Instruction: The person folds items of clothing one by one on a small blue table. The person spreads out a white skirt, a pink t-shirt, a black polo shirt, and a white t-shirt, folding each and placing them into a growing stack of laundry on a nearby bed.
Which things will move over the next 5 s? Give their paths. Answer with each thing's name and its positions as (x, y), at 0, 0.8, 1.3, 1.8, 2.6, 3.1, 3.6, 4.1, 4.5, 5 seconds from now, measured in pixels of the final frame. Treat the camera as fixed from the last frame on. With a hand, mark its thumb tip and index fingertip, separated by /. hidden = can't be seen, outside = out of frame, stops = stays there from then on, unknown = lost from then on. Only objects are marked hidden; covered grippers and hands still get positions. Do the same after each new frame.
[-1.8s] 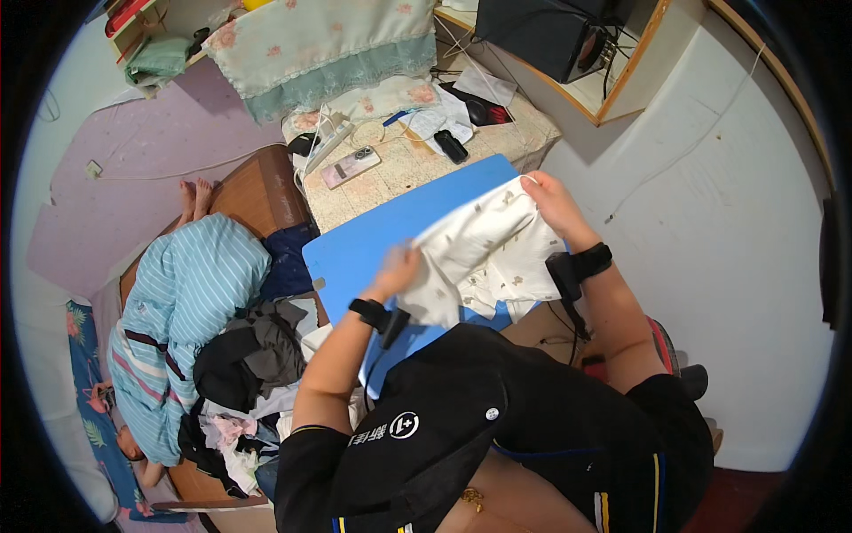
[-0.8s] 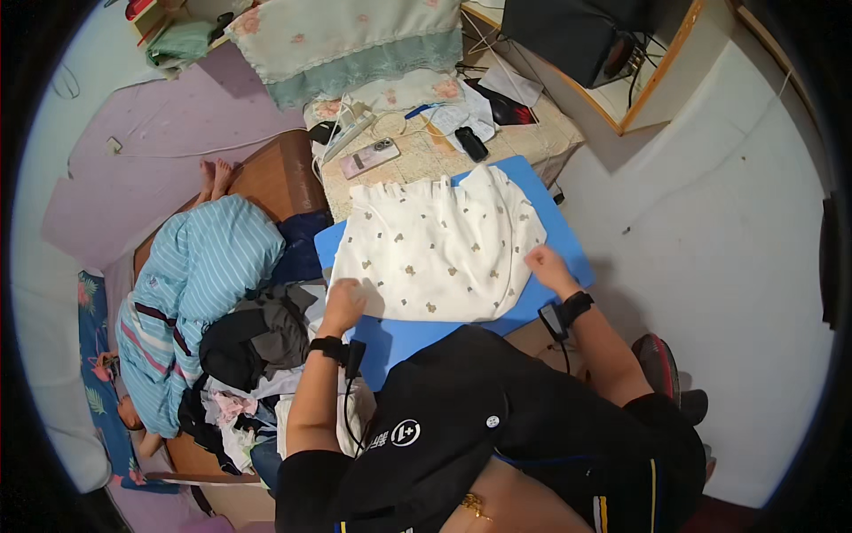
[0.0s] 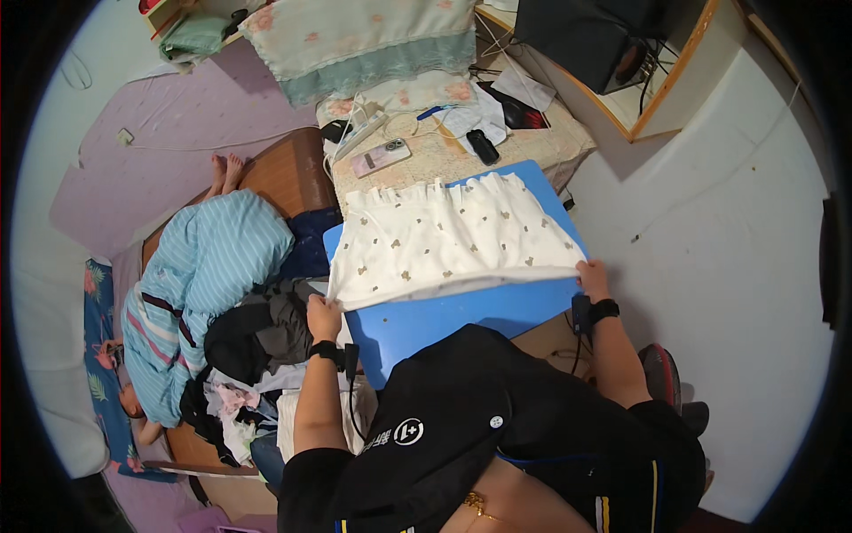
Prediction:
white patterned skirt: (446, 240) (447, 232) (482, 243) (475, 244) (474, 244) (499, 213) (481, 241) (462, 238) (461, 275) (463, 275)
left hand: (335, 303)/(326, 302) (440, 260)/(440, 251) (455, 198)/(467, 195) (438, 218)/(447, 207) (425, 217)/(433, 202) (387, 157)/(409, 163) (369, 158)/(386, 153) (375, 285)/(385, 268) (391, 329)/(392, 323) (397, 253)/(402, 261)
right hand: (576, 263)/(579, 267) (577, 249)/(576, 242) (525, 285)/(525, 286) (515, 303)/(515, 296) (506, 310)/(510, 302) (619, 194)/(612, 185) (587, 182)/(586, 171) (540, 276)/(536, 267) (518, 321)/(518, 319) (525, 251)/(522, 250)

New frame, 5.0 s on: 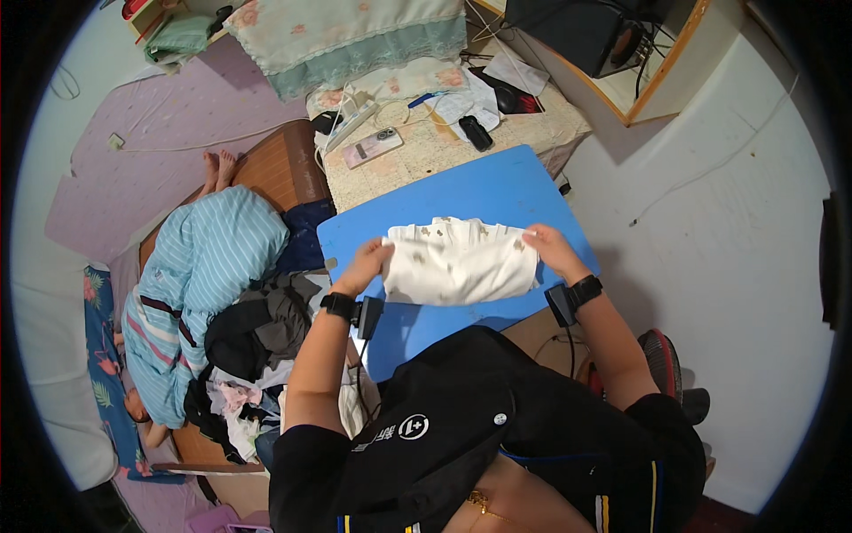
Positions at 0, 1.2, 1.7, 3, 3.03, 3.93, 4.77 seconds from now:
white patterned skirt: (459, 264) (453, 280) (458, 310) (402, 456) (408, 459) (266, 482) (276, 446)
left hand: (391, 244)/(397, 252) (409, 290)/(398, 291) (414, 338)/(401, 328) (365, 493)/(356, 480) (371, 497)/(363, 484) (236, 500)/(231, 488) (247, 458)/(243, 449)
right hand: (523, 238)/(520, 238) (500, 284)/(499, 279) (505, 303)/(498, 293) (446, 491)/(444, 478) (453, 496)/(452, 483) (279, 523)/(282, 518) (279, 464)/(283, 459)

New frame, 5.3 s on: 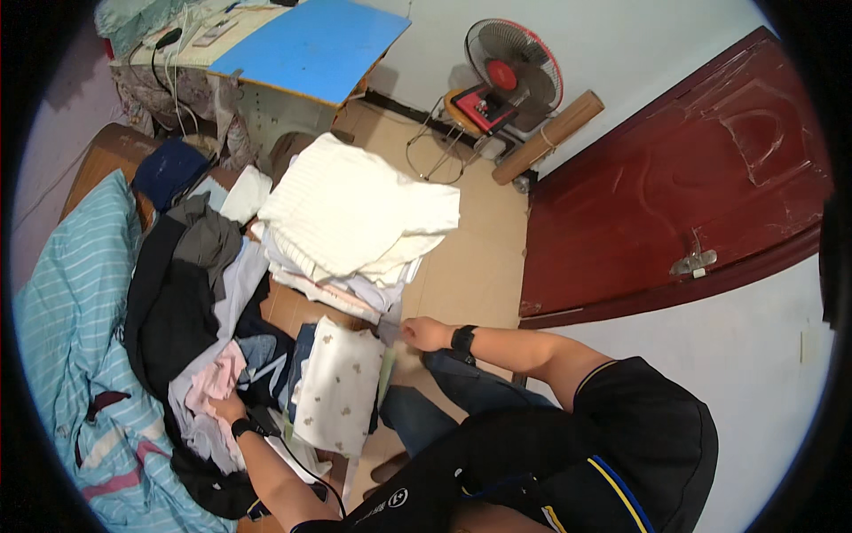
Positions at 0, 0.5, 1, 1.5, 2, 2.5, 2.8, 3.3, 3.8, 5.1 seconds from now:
pink t-shirt: (216, 384) (183, 412) (560, 471) (671, 178) (654, 125) (583, 43) (530, 6) outside outside outside
left hand: (231, 377)/(204, 381) (190, 431)/(181, 422) outside (717, 204)/(712, 157) (659, 124)/(651, 121) (550, 14)/(549, 17) outside outside outside outside
right hand: (411, 337)/(410, 332) (393, 359)/(391, 356) (585, 524)/(626, 489) (698, 162)/(686, 148) (671, 116)/(665, 107) (615, 33)/(606, 28) outside outside outside outside

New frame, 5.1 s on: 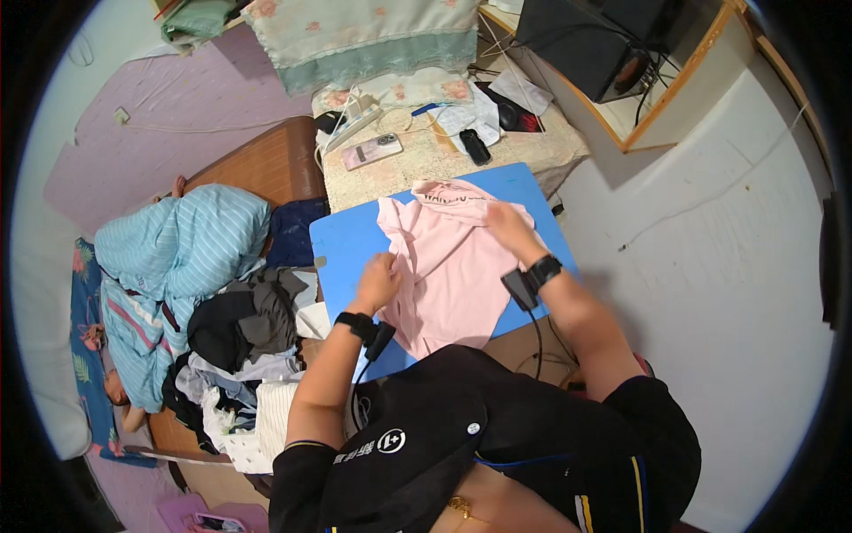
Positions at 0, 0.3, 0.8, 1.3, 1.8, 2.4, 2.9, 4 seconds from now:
pink t-shirt: (446, 266) (453, 261) (442, 280) (453, 275) (446, 276) (411, 297) (426, 292) (453, 280)
left hand: (400, 275)/(397, 263) (409, 239)/(410, 223) (399, 323)/(387, 324) (438, 260)/(427, 227) (392, 243)/(391, 229) (293, 312)/(296, 312) (348, 294)/(338, 282) (435, 272)/(423, 240)
right hand: (481, 220)/(488, 209) (486, 299)/(482, 280) (494, 290)/(495, 288) (491, 295)/(493, 293) (509, 244)/(508, 232) (521, 244)/(522, 227) (531, 226)/(538, 232) (535, 243)/(550, 229)

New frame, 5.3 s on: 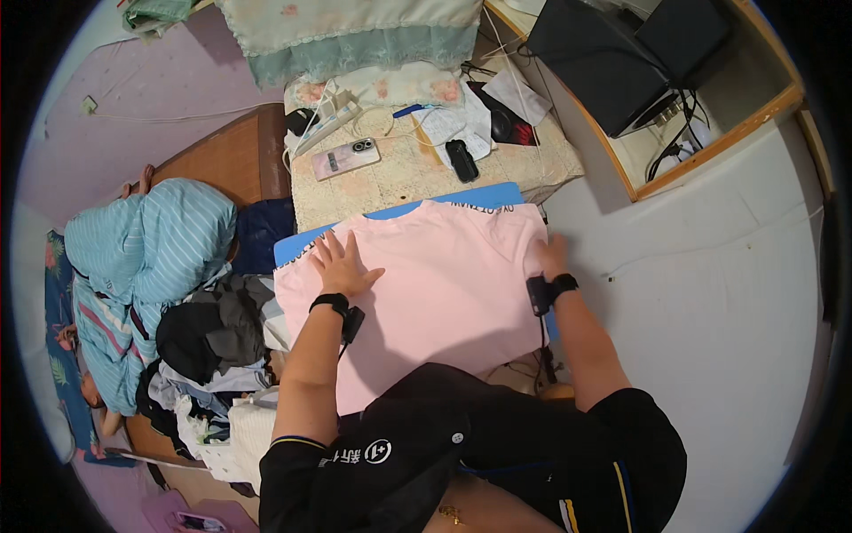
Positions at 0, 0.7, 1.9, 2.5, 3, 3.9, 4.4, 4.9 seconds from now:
pink t-shirt: (426, 286) (432, 288) (383, 306) (380, 316) (403, 304) (412, 296) (429, 282) (434, 291)
right hand: (531, 237)/(545, 230) (558, 244)/(555, 243) (435, 290)/(439, 259) unknown

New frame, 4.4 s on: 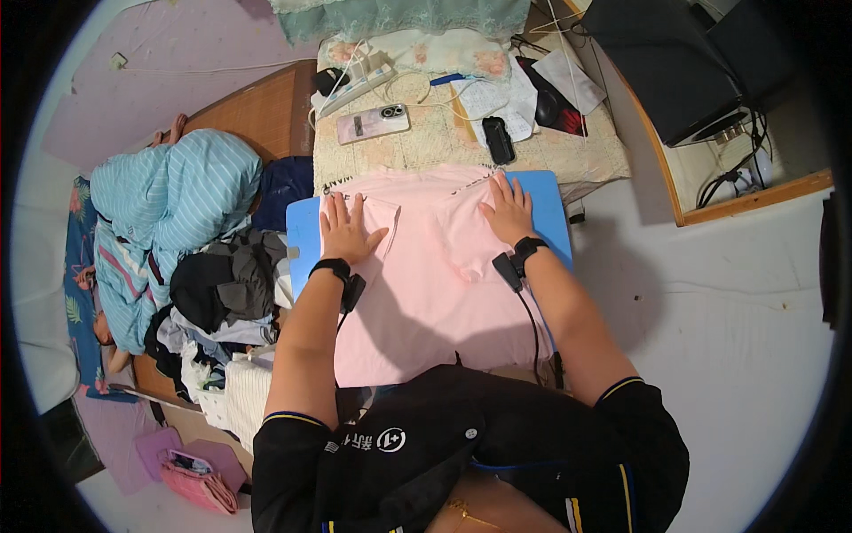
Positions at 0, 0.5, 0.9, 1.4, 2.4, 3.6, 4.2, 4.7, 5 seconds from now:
pink t-shirt: (433, 273) (434, 285) (421, 302) (414, 339) (414, 388) (393, 401) (413, 267) (416, 265) (409, 279)
left hand: (383, 230)/(356, 195) (401, 314)/(382, 280) (391, 335)/(368, 300) (321, 393)/(292, 376) (326, 432)/(330, 430) (256, 413)/(264, 405) (275, 239)/(266, 233) (313, 310)/(307, 312) (295, 310)/(297, 317)
right hand: (483, 207)/(494, 180) (491, 219)/(500, 191) (483, 291)/(489, 265) (543, 352)/(547, 351) (530, 413)/(531, 409) (576, 388)/(568, 382) (552, 221)/(543, 214) (530, 288)/(534, 287) (535, 284)/(519, 283)

